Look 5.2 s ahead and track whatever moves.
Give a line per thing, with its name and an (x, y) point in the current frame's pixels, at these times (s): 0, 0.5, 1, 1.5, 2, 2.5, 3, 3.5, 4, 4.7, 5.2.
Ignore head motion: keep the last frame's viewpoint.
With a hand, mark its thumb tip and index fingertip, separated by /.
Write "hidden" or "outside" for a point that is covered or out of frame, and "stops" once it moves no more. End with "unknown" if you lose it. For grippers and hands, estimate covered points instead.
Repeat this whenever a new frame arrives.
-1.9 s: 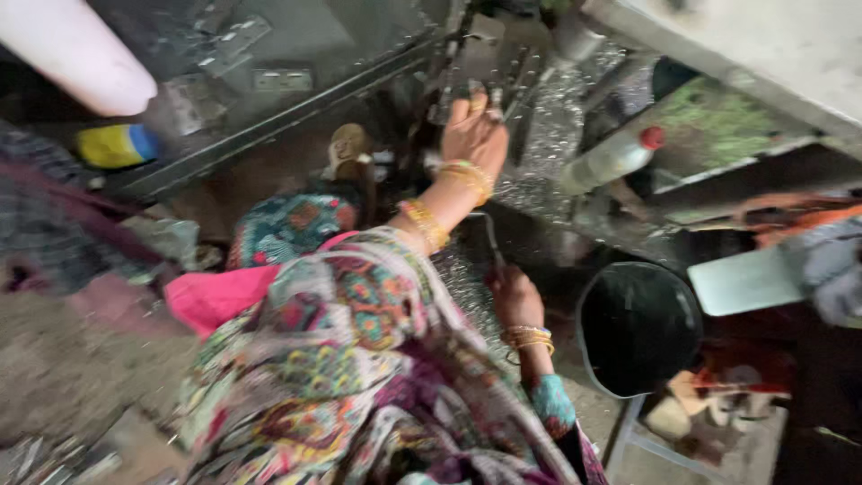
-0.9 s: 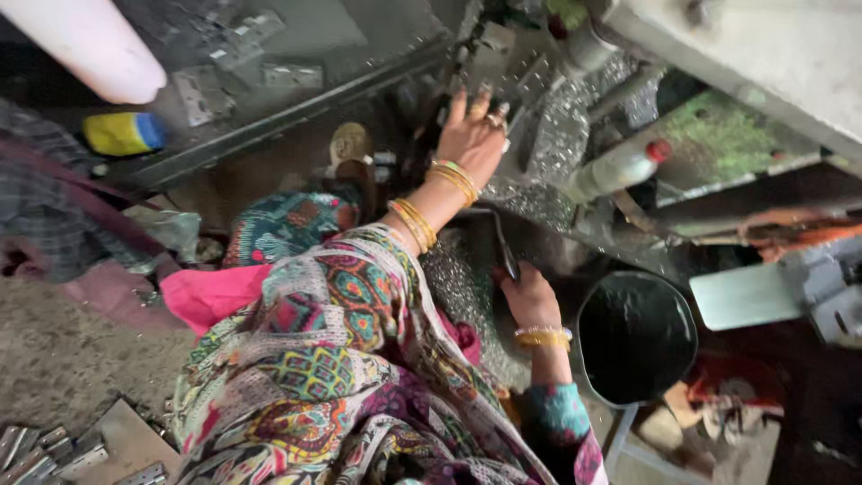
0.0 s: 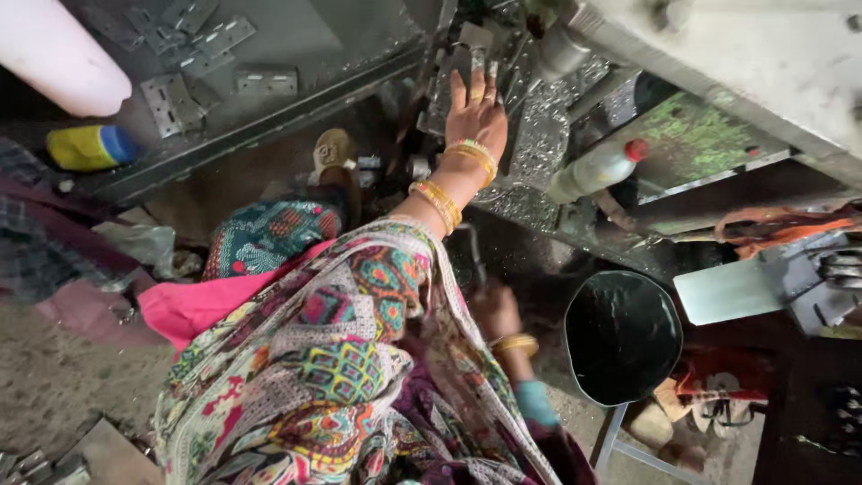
bent metal lever handle: (477, 259) (496, 232) (493, 233) (481, 248) (484, 246) (492, 245) stops
steel hinge: (475, 70) (457, 136) (445, 123) (467, 95) (464, 83) (475, 67) hidden hidden hidden hidden hidden
steel hinge: (267, 82) (267, 82) (267, 82) (267, 82) (267, 82) (267, 82) (262, 69) (258, 59) (255, 50) (258, 38) (494, 123)
left hand: (492, 118)/(487, 104) (473, 176)/(480, 163) (475, 168)/(469, 151) (493, 137)/(485, 110) (475, 133)/(477, 119) (493, 118)/(491, 92) (317, 98)/(310, 95) (290, 70)/(260, 26) (287, 74)/(254, 38) (265, 45)/(258, 29) (473, 162)/(489, 132)
right hand: (479, 283)/(491, 275) (515, 232)/(535, 221) (500, 249)/(519, 235) (479, 286)/(488, 280) (484, 284)/(495, 283) (486, 275)/(500, 280) (494, 273)/(509, 268) (484, 277)/(505, 257) stops

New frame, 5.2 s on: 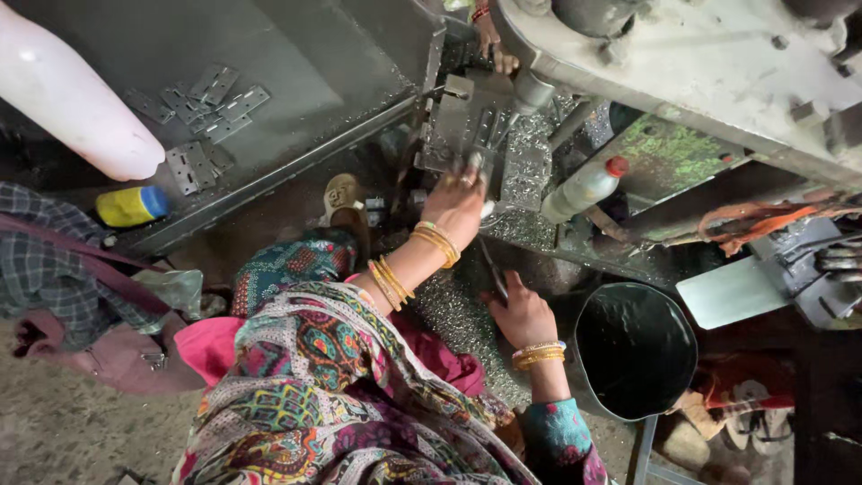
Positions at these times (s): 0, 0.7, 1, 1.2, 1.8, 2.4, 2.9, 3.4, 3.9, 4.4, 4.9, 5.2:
bent metal lever handle: (492, 267) (484, 273) (481, 277) (486, 273) (477, 281) (484, 273) (484, 269) (488, 255) (490, 254) (488, 261) (484, 273) (482, 276)
steel hinge: (471, 164) (450, 149) (450, 143) (451, 148) (450, 139) (452, 131) (444, 153) (454, 155) (453, 131) (449, 133) (446, 146) (445, 144)
left hand: (467, 196)/(479, 169) (467, 178)/(465, 162) (476, 177)/(471, 156) (471, 177)/(475, 154) (469, 163)/(467, 147) (468, 164)/(473, 150) (479, 189)/(464, 161) (488, 171)/(480, 177) (471, 177)/(469, 159) (486, 177)/(466, 148) (462, 179)/(468, 163) (463, 175)/(467, 162)
right hand: (484, 297)/(507, 276) (489, 305)/(498, 296) (488, 310)/(497, 308) (491, 308)/(497, 303) (481, 309)/(491, 305) (489, 312)/(500, 307) (506, 278)/(521, 263) (499, 261)/(514, 258) (496, 275)/(513, 254) (494, 282)/(514, 264) (483, 307)/(493, 305) (487, 306)/(492, 302)

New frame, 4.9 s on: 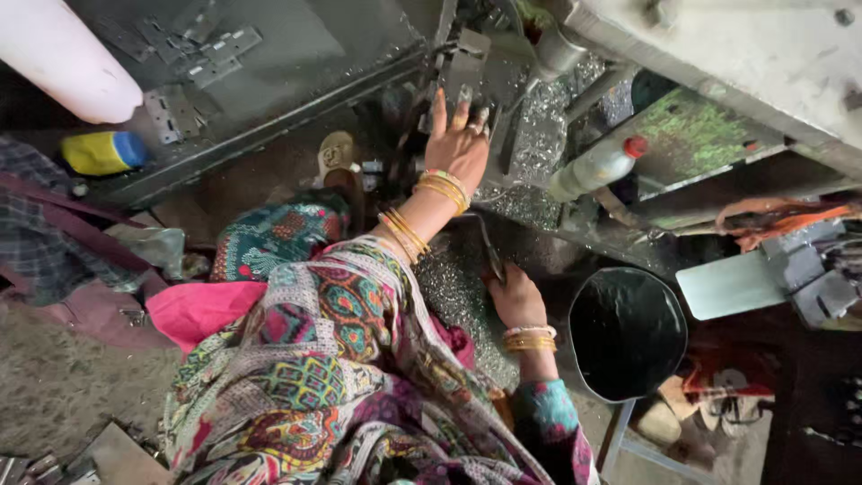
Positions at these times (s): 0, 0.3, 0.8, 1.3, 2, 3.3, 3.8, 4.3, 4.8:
bent metal lever handle: (489, 245) (486, 248) (487, 246) (478, 253) (490, 264) (476, 241) (480, 241) (499, 242) (501, 242)
steel hinge: (462, 104) (461, 102) (457, 102) (466, 82) hidden hidden hidden hidden hidden
steel hinge: hidden hidden hidden hidden hidden hidden (265, 69) (285, 63) (467, 132)
left hand: (474, 143)/(481, 127) (476, 140)/(481, 125) (472, 142)/(480, 128) (482, 119)/(479, 106) (419, 105)/(425, 72) (291, 60)/(289, 48) (273, 84)/(278, 89) (276, 85)/(283, 70) (475, 172)/(475, 154)
right hand: (486, 279)/(496, 278) (490, 279)/(495, 275) (487, 282)/(493, 280) (482, 282)/(491, 279) (510, 296)/(531, 272) (506, 235)/(514, 235) (506, 255)/(515, 247) (506, 268)/(528, 248) (491, 267)/(519, 249)

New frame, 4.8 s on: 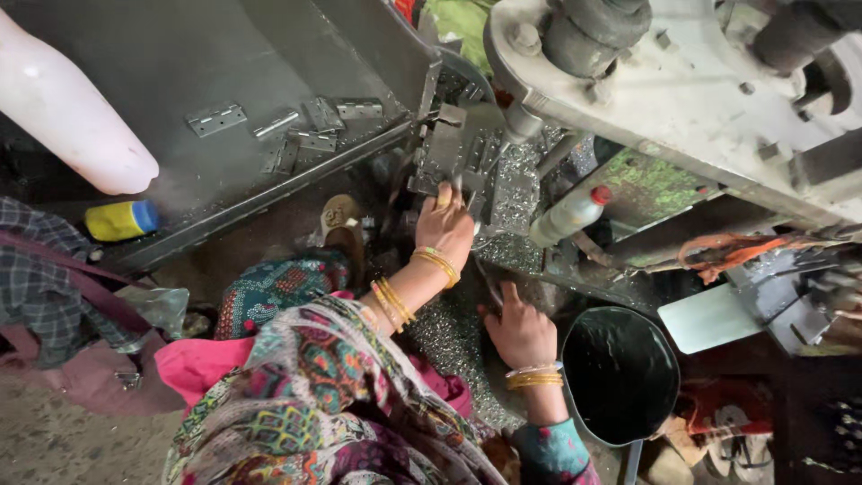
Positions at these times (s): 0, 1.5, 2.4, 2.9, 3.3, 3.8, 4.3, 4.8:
bent metal lever handle: (489, 283) (477, 303) (482, 272) (473, 307) (473, 302) (475, 300) (475, 298) (482, 297)
steel hinge: (454, 186) (455, 144) (435, 183) (451, 164) (451, 163) (447, 159) (449, 148) (445, 144)
left hand: (463, 220)/(462, 205) (477, 178)/(476, 162) (450, 220)/(453, 207) (470, 201)/(465, 183) (468, 192)/(466, 171) (469, 193)/(465, 175) (460, 191)/(461, 172) (474, 178)/(467, 171)
right hand: (481, 307)/(506, 288) (480, 329)/(493, 318) (497, 273)/(512, 267) (470, 339)/(479, 339) (473, 335)/(486, 331) (478, 330)/(487, 324) (478, 334)/(493, 335) (483, 325)/(497, 323)

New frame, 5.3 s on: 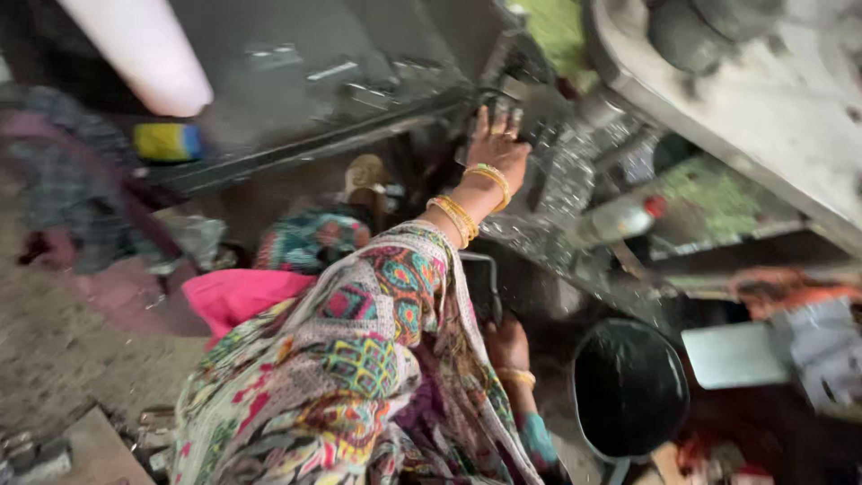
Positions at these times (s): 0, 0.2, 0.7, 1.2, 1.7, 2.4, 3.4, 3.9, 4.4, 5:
bent metal lever handle: (494, 290) (513, 279) (516, 266) (520, 264) (521, 264) (523, 254) (494, 288) (497, 291) (499, 289) (521, 264)
steel hinge: (422, 71) (422, 71) (422, 71) (378, 79) (384, 97) (496, 150) (503, 136) (508, 134) (506, 130) (515, 155)
left hand: (518, 159)/(519, 152) (434, 101)/(440, 91) (402, 95)/(371, 56) (378, 96)/(382, 102) (376, 89)/(379, 88) (502, 190)/(501, 170) (512, 172)/(516, 152) (515, 167)/(521, 142) (517, 169)/(523, 146) (531, 186)/(529, 178)
right hand: (486, 324)/(496, 322) (521, 320)/(545, 299) (537, 279)/(550, 276) (538, 274)/(551, 275) (538, 276)/(551, 273) (530, 273)/(548, 274) (493, 318)/(500, 319) (491, 319)/(498, 318) (496, 317)/(514, 306) (537, 266)/(547, 265)

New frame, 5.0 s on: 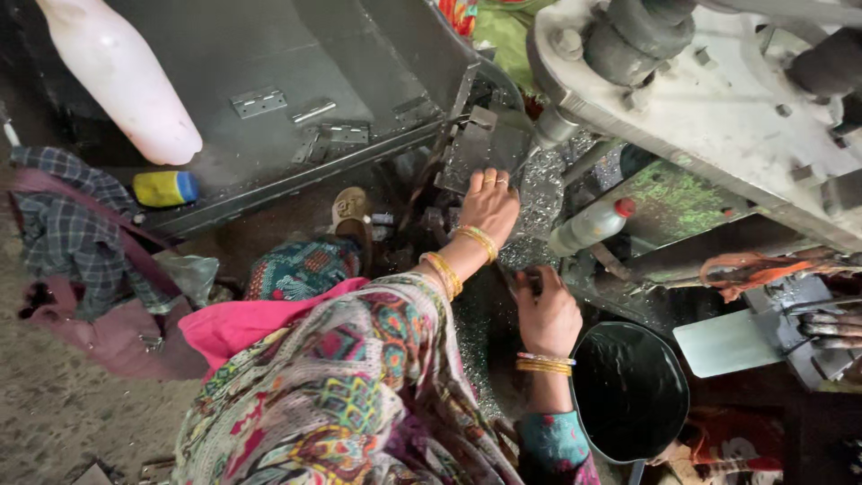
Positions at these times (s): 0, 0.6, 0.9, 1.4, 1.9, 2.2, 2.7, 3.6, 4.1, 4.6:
bent metal lever handle: (506, 276) (496, 288) (484, 306) (495, 295) (491, 296) (491, 301) (495, 267) (505, 279) (513, 273) (517, 272)
steel hinge: (490, 175) (474, 165) (467, 172) (477, 159) (480, 147) (481, 142) hidden hidden hidden hidden
steel hinge: (414, 110) (414, 110) (414, 110) (414, 110) (414, 110) (407, 102) (398, 90) (397, 114) (399, 113) (460, 118)
left hand: (508, 202)/(506, 195) (494, 193)/(489, 172) (489, 202)/(489, 182) (488, 195)/(493, 176) (489, 192)/(490, 178) (500, 176)/(504, 164) (409, 115)/(401, 89) (405, 134)/(398, 109) (403, 133)/(381, 120) (452, 136)/(441, 119)
right hand: (521, 276)/(531, 275) (507, 313)/(521, 308) (488, 333)/(495, 326) (494, 335)/(508, 332) (496, 329)/(505, 323) (486, 334)/(496, 334) (528, 272)/(534, 273) (532, 277)/(542, 286) (534, 272)/(544, 280) (535, 269)/(549, 269)

